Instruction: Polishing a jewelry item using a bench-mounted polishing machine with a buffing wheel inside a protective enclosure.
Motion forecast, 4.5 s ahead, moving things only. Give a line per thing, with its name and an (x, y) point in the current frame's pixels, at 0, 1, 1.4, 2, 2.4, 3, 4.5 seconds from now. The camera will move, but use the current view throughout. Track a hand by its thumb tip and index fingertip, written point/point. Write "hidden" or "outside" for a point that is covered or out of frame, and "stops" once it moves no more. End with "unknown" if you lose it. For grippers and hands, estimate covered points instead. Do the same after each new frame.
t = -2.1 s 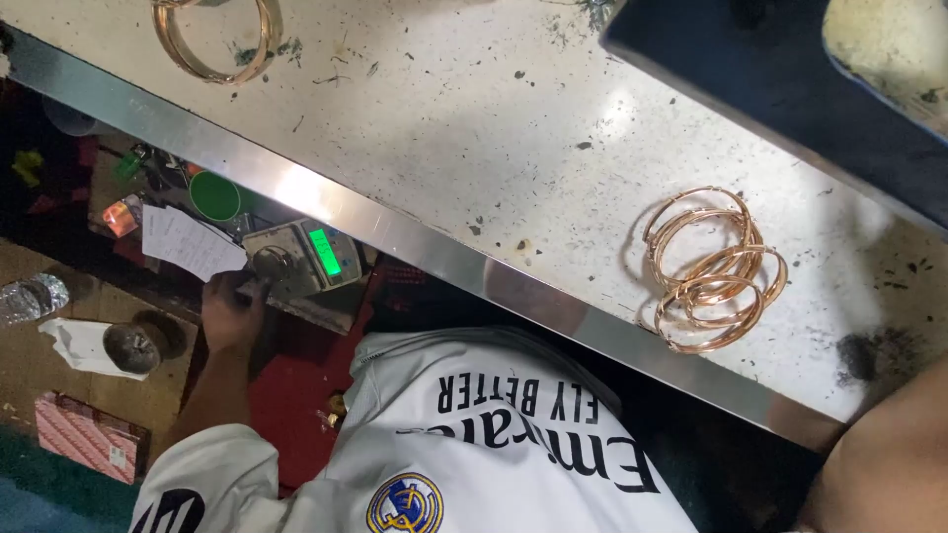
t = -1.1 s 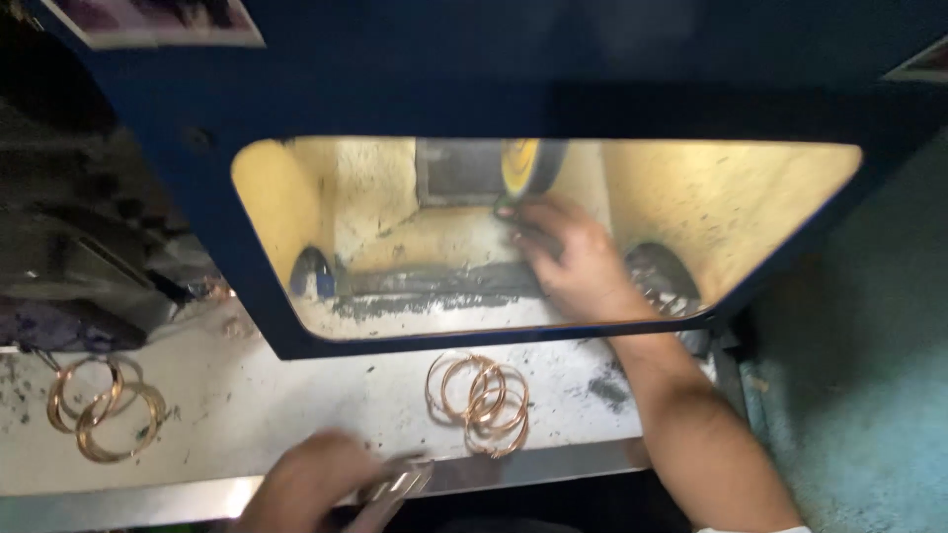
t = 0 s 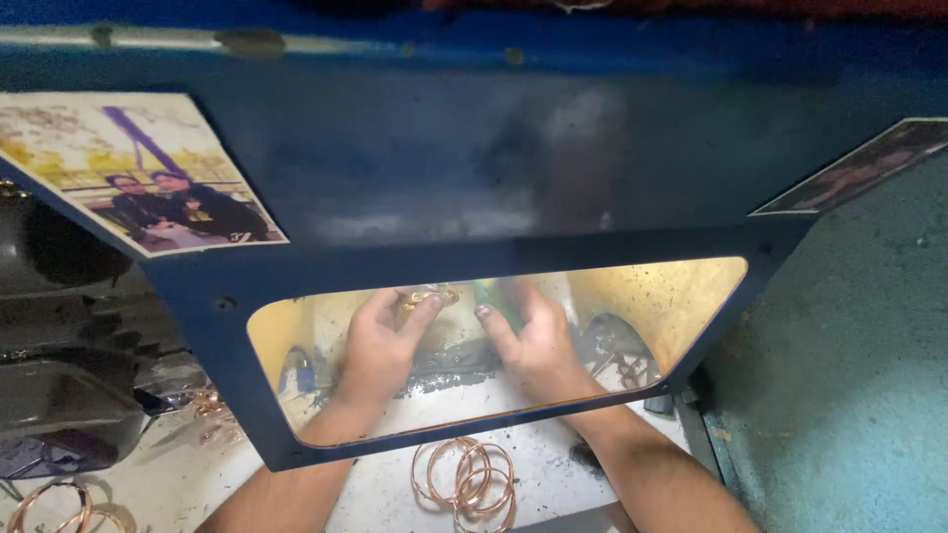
rose-gold bangle: (427, 298) (464, 311) (470, 313) (476, 321) (479, 322) (477, 297) (466, 300)
green polishing compound bar: (495, 299) (468, 291) (468, 291) (468, 291) (468, 291) hidden hidden
left hand: (445, 304)/(433, 286) (449, 311)/(455, 303) (462, 323)/(464, 299) (470, 328)/(475, 306) (469, 330)/(471, 315) (466, 285)/(464, 268) (446, 278)/(448, 274)
right hand: (481, 305)/(494, 286) (494, 311)/(482, 307) (493, 306)/(480, 303) (493, 312)/(486, 304) (491, 312)/(485, 302) (498, 288)/(480, 289) (485, 291)/(479, 308)

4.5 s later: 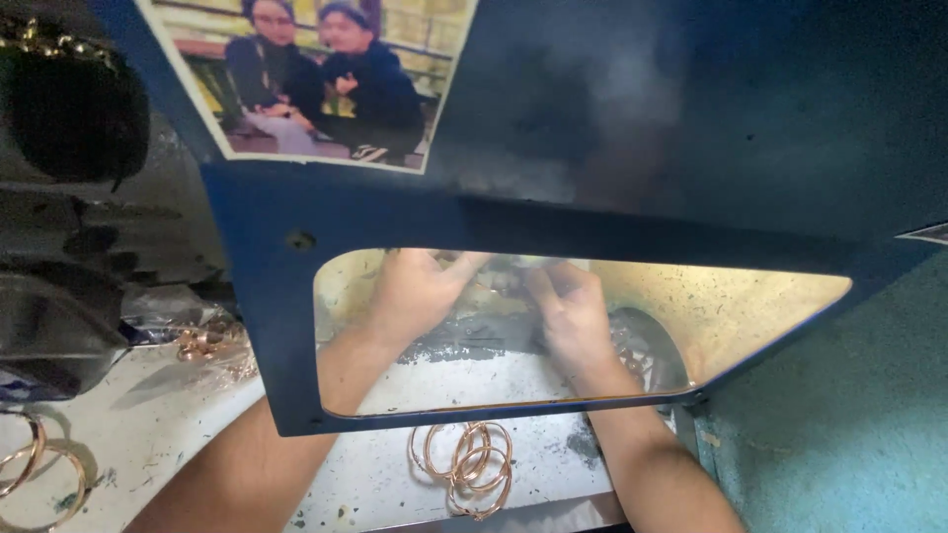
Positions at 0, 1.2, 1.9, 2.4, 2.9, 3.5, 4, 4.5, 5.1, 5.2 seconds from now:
left hand: (488, 246)/(489, 241) (487, 254)/(495, 242) (488, 274)/(496, 259) (488, 259)/(496, 262) (484, 294)/(498, 259) (485, 248)/(492, 232) (476, 249)/(489, 232) (480, 255)/(487, 235) (484, 257)/(490, 237) (477, 255)/(482, 236)
right hand: (521, 266)/(509, 283) (525, 267)/(512, 258) (533, 283)/(524, 271) (531, 268)/(518, 275) (540, 284)/(534, 271) (512, 265)/(497, 268) (515, 266)/(500, 274) (510, 262)/(494, 272) (517, 271)/(502, 277) (514, 269)/(499, 277)

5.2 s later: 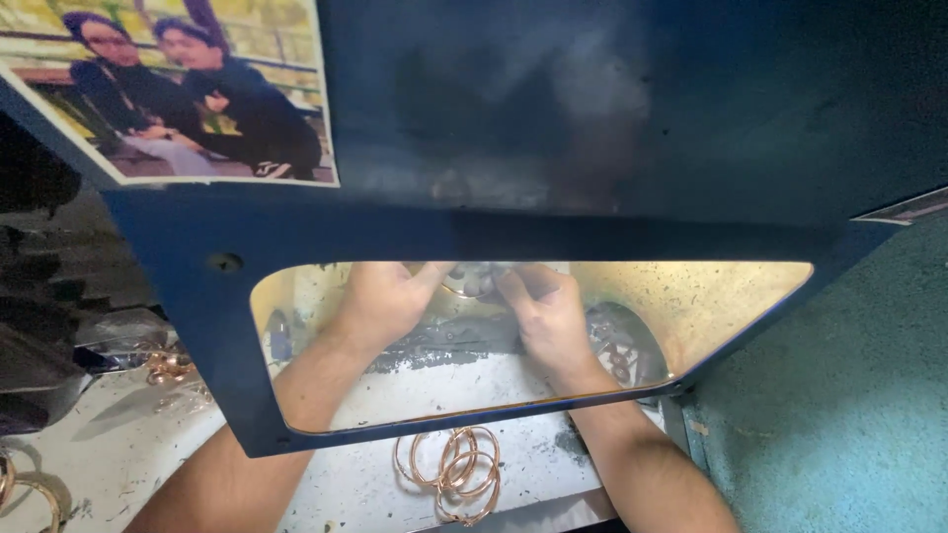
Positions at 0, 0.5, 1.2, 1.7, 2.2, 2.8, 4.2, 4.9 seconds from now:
rose-gold bangle: (470, 283) (492, 382) (498, 373) (484, 284) (487, 269) (487, 270) (482, 268) (488, 281)
left hand: (450, 257)/(455, 237) (481, 397)/(497, 371) (490, 382)/(502, 358) (474, 273)/(480, 256) (473, 269)/(479, 245) (473, 264)/(478, 244) (469, 253)/(477, 238) (467, 263)/(471, 247)
right hand: (488, 268)/(475, 277) (518, 412)/(520, 402) (512, 404)/(505, 394) (500, 279)/(490, 270) (505, 274)/(495, 272) (507, 267)/(496, 263) (503, 261)/(492, 258) (504, 267)/(496, 268)

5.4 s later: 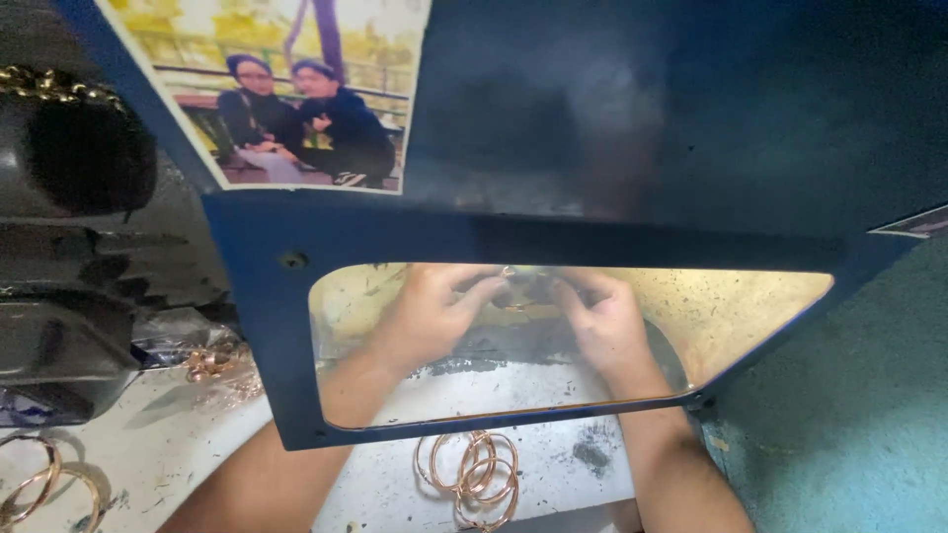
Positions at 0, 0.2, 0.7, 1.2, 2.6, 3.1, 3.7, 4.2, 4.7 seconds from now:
rose-gold bangle: (520, 286) (520, 286) (507, 283) (520, 291) (453, 264) (466, 266) (469, 270) (512, 281) (500, 278)
left hand: (507, 283)/(514, 270) (509, 279)/(518, 265) (495, 266)/(505, 258) (501, 290)/(510, 273) (475, 269)/(479, 262) (486, 269)/(488, 271) (493, 281)/(497, 279) (490, 287)/(495, 269) (486, 273)/(491, 262)
right hand: (542, 283)/(533, 275) (545, 281)/(538, 273) (517, 279)/(515, 292) (532, 300)/(530, 289) (500, 304)/(525, 276) (491, 293)/(512, 290) (499, 309)/(519, 277) (531, 294)/(528, 282) (525, 282)/(517, 281)

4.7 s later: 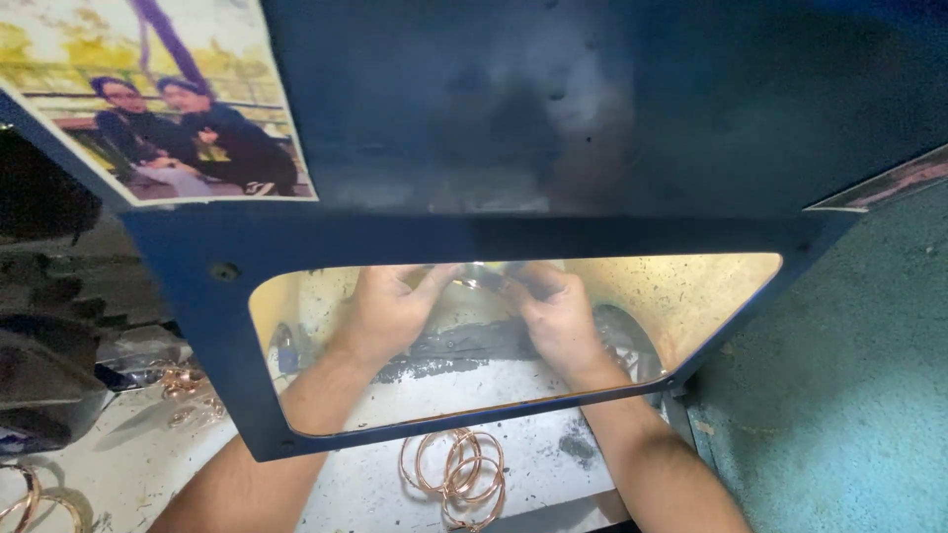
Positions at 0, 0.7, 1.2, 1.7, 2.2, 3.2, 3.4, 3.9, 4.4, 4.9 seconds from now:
rose-gold bangle: (474, 277) (480, 287) (479, 284) (482, 283) (474, 281) (486, 276) (482, 283) (472, 278) (489, 289) (474, 276)
left hand: (458, 273)/(464, 261) (462, 273)/(467, 266) (463, 292)/(471, 270) (460, 273)/(466, 259) (457, 272)/(467, 263) (461, 277)/(475, 262) (463, 272)/(478, 261) (458, 265)/(469, 256) (476, 294)/(482, 268) (457, 273)/(463, 261)

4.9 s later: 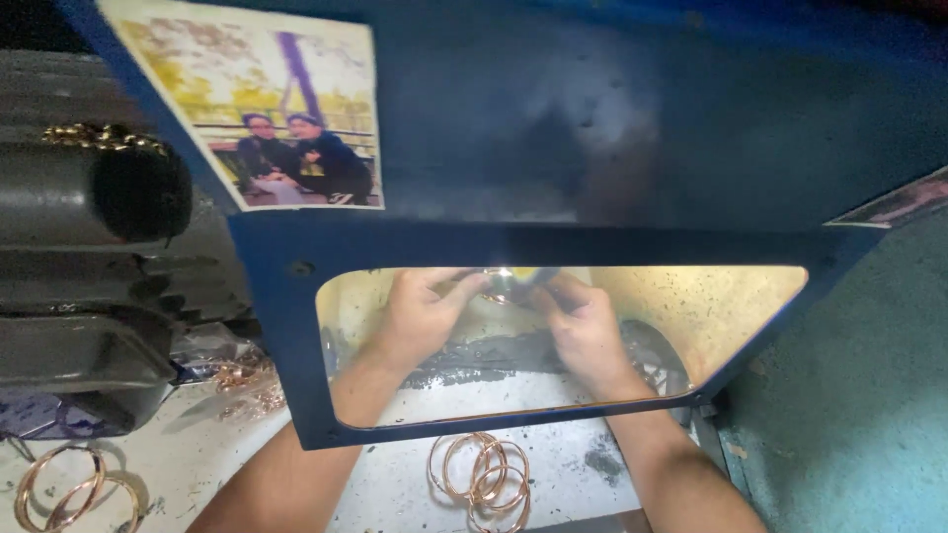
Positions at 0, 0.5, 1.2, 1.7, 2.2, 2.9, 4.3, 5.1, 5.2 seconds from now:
left hand: (487, 282)/(493, 271) (485, 281)/(489, 262) (491, 289)/(500, 274) (483, 280)/(492, 269) (487, 279)/(500, 268) (484, 281)/(492, 268) (503, 307)/(505, 284) (492, 286)/(499, 270) (491, 288)/(497, 271)
right hand: (524, 286)/(512, 278) (520, 288)/(508, 293) (526, 292)/(517, 289) (516, 294)/(509, 285) (517, 292)/(508, 290) (516, 299)/(510, 293) (538, 300)/(531, 289) (526, 288)/(517, 294) (528, 290)/(516, 294)

